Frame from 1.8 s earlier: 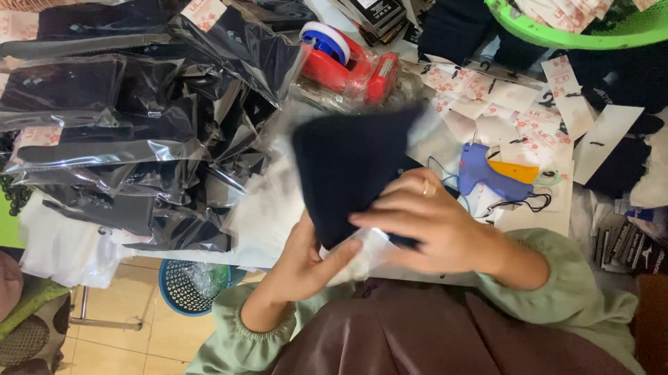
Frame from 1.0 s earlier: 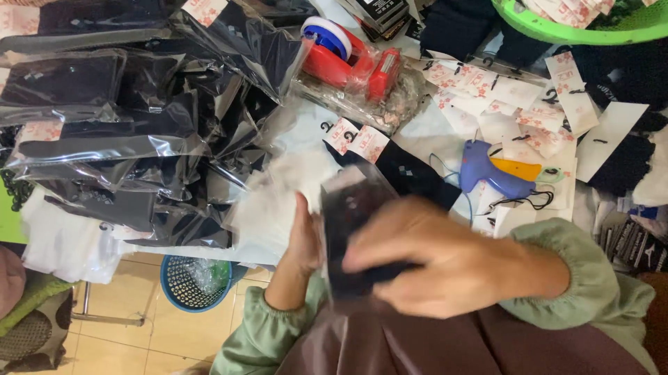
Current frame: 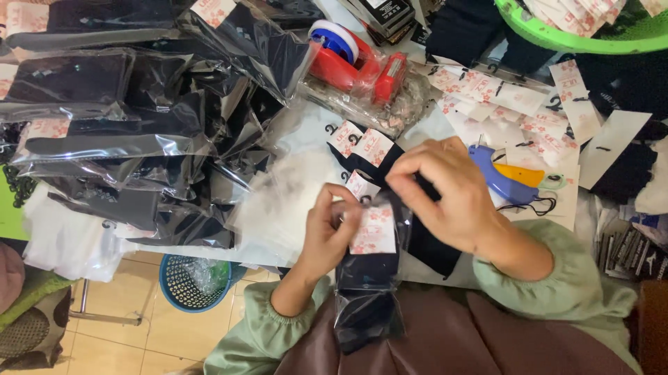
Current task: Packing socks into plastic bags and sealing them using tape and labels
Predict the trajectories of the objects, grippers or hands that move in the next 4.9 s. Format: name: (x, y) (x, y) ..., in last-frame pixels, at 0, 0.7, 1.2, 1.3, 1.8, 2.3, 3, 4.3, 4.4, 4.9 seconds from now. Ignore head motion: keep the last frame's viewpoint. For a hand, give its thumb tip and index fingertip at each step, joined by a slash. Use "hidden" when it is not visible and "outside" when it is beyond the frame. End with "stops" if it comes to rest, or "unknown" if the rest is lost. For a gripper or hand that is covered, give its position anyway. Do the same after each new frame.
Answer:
dark navy sock pair with floral label: (369, 269) (367, 198) (368, 196) (365, 195) (381, 250) (364, 226) (343, 221) (236, 45) (245, 56) (245, 56)
clear plastic bag: (369, 273) (367, 203) (368, 206) (366, 205) (383, 252) (366, 225) (345, 221) (238, 48) (248, 59) (248, 59)
dark navy sock pair with floral label: (420, 237) (420, 237) (420, 237) (420, 237) (420, 237) (420, 237) (420, 237) (420, 237) (420, 237) (399, 224)
left hand: (357, 212)/(354, 205) (365, 232)/(357, 209) (347, 213)/(359, 192) (346, 213)/(359, 191) (348, 241)/(349, 185) (340, 202)/(351, 194) (302, 215)/(318, 210) (270, 143)/(270, 109) (286, 183)/(281, 157) (293, 240)/(285, 240)
right hand: (387, 181)/(387, 180) (421, 167)/(415, 140) (393, 287)/(362, 287) (395, 288)/(358, 291) (382, 220)/(370, 200) (367, 197)/(360, 191) (383, 59)/(385, 54) (398, 162)/(400, 148) (398, 178)/(400, 164) (382, 204)/(387, 190)

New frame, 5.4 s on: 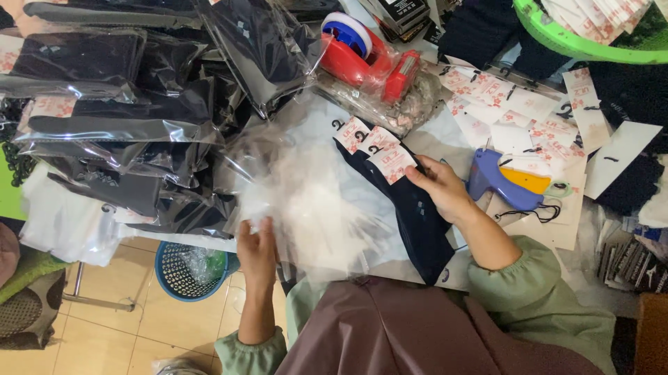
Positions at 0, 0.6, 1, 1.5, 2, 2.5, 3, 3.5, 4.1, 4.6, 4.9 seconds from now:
dark navy sock pair with floral label: (415, 214) (419, 249) (390, 230) (374, 200) (371, 211) (357, 187) (376, 185) (353, 192) (346, 178) (343, 166) (349, 210)
clear plastic bag: (256, 182) (294, 186) (363, 159) (381, 124) (374, 148) (293, 96) (317, 99) (313, 141) (327, 153) (331, 150) (345, 206)
left hand: (266, 222)/(265, 228) (260, 174)/(272, 179) (377, 216)/(376, 193) (330, 159)/(337, 132) (331, 157)/(346, 127) (323, 157)/(340, 157) (357, 185)/(377, 186) (314, 183)/(368, 166) (366, 202)/(395, 192) (357, 205)/(389, 187) (324, 206)/(362, 195)
right hand: (401, 169)/(398, 162) (411, 230)/(413, 202) (400, 203)/(417, 168) (358, 220)/(362, 192) (364, 233)/(361, 206) (340, 251)/(345, 212) (355, 285)/(363, 198) (344, 289)/(348, 206) (369, 238)/(350, 206) (383, 245)/(352, 217) (400, 267)/(400, 268)

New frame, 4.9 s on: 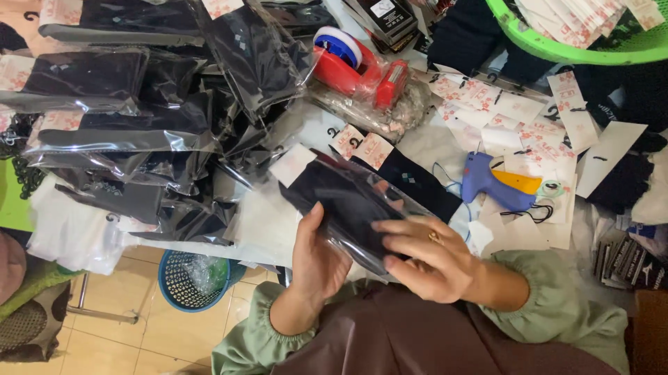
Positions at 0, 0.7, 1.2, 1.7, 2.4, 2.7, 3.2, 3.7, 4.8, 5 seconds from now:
dark navy sock pair with floral label: (342, 208) (341, 228) (355, 249) (390, 214) (304, 210) (332, 218) (379, 250) (374, 229) (348, 220) (352, 220)
clear plastic bag: (339, 206) (341, 228) (355, 249) (388, 217) (301, 211) (332, 219) (379, 248) (377, 226) (350, 215) (352, 217)
left hand: (320, 208)/(356, 196) (333, 188)/(326, 175) (360, 215)/(347, 175) (332, 268)/(355, 236) (259, 201)/(237, 184) (342, 208)/(323, 183) (390, 225)/(387, 199) (360, 199)/(368, 192) (320, 207)/(336, 210) (329, 211)/(347, 214)
right hand: (393, 263)/(391, 263) (356, 313)/(347, 298) (363, 197)/(362, 191) (465, 122)/(467, 126) (405, 221)/(400, 205) (369, 238)/(358, 232) (374, 213)/(365, 213) (387, 191)/(387, 183) (397, 111)/(395, 122) (375, 186)/(368, 166)

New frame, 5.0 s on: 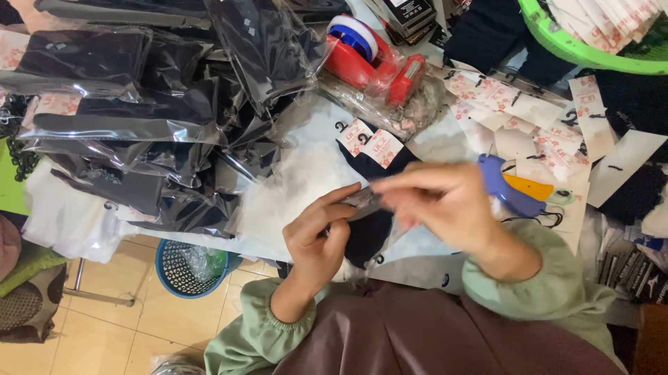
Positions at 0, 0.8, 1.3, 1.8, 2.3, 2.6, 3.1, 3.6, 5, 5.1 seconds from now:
dark navy sock pair with floral label: (365, 229) (234, 49) (281, 57) stops
clear plastic bag: (365, 226) (238, 54) (283, 62) stops
dark navy sock pair with floral label: (397, 161) (397, 161) (397, 189) (406, 233) (376, 237) (397, 254) (335, 197) (378, 207) (379, 247) (384, 249)
clear plastic bag: hidden (282, 213) (284, 196) (280, 194) (322, 143) (329, 192) (355, 266) (373, 234) (378, 245) (384, 244)
left hand: (336, 212)/(354, 217) (309, 234)/(280, 229) (297, 217)/(291, 225) (267, 182)/(273, 189) (359, 224)/(357, 196) (366, 241)/(380, 211) (361, 272)/(341, 200) (354, 317)/(324, 290) (327, 216)/(340, 163) (357, 219)/(351, 180)
right hand: (386, 190)/(380, 168) (310, 103)/(303, 58) (375, 175)/(397, 148) (393, 222)/(395, 190) (378, 209)/(381, 172) (380, 208)/(377, 209) (376, 247)/(366, 248) (388, 192)/(389, 195) (409, 234)/(406, 219) (402, 223)/(399, 201)

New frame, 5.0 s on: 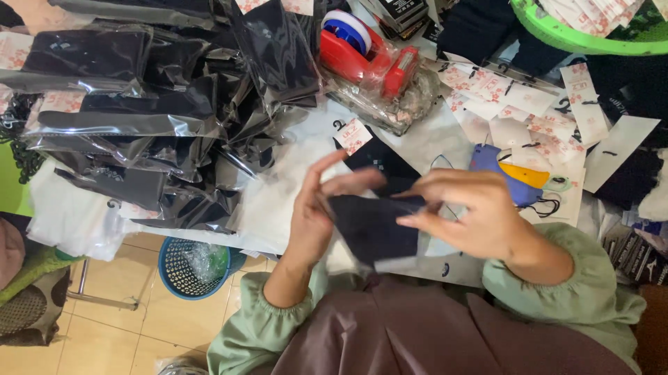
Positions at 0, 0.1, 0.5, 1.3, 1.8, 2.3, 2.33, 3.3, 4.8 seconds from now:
dark navy sock pair with floral label: (376, 227) (382, 231) (374, 219) (376, 208) (376, 217) (240, 57) (239, 53) (252, 51) (252, 51)
clear plastic bag: (376, 229) (382, 229) (376, 217) (377, 203) (378, 215) (242, 67) (242, 62) (254, 56) (254, 56)
dark navy sock pair with floral label: (378, 162) (378, 162) (378, 162) (378, 162) (378, 162) (378, 162) (378, 162) (413, 160) (438, 218)
clear plastic bag: hidden hidden hidden hidden hidden (287, 204) (287, 204) (315, 187) (420, 213)
left hand: (325, 202)/(337, 152) (355, 207)/(349, 169) (343, 195)/(364, 183) (332, 197)/(346, 197) (343, 218)/(358, 215) (305, 231)/(270, 219) (309, 232)/(271, 221) (301, 200)/(303, 204) (399, 196)/(409, 164)
right hand: (406, 217)/(402, 201) (398, 207)/(395, 186) (398, 176)/(391, 173) (418, 63)/(414, 63) (367, 198)/(359, 145) (287, 100)/(296, 68) (290, 100)/(295, 62) (399, 156)/(416, 151) (490, 216)/(450, 212)

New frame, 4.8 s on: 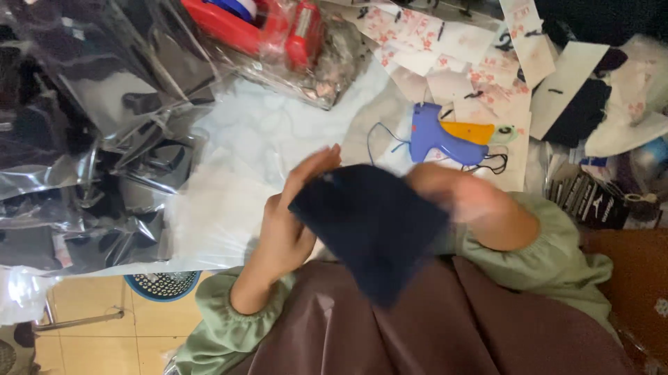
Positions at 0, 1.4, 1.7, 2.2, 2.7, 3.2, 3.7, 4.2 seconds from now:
dark navy sock pair with floral label: (371, 224) (318, 251) (320, 265) (303, 214) (305, 316) (283, 243) (268, 237) (209, 282)
clear plastic bag: (350, 224) (323, 247) (328, 259) (316, 209) (319, 269) (297, 215) (285, 210) (241, 247)
left hand: (325, 204)/(330, 163) (255, 192)/(299, 174) (288, 182)/(272, 153) (314, 203)/(308, 196) (282, 241)/(280, 203) (243, 220)/(252, 217) (239, 219)/(252, 216) (219, 278)/(175, 258)
right hand: (425, 215)/(386, 208) (346, 348)/(350, 333) (316, 264)/(310, 243) (348, 186)/(306, 165) (316, 244)/(303, 225) (283, 55)/(285, 65) (326, 51)/(323, 54) (238, 235)/(240, 203)

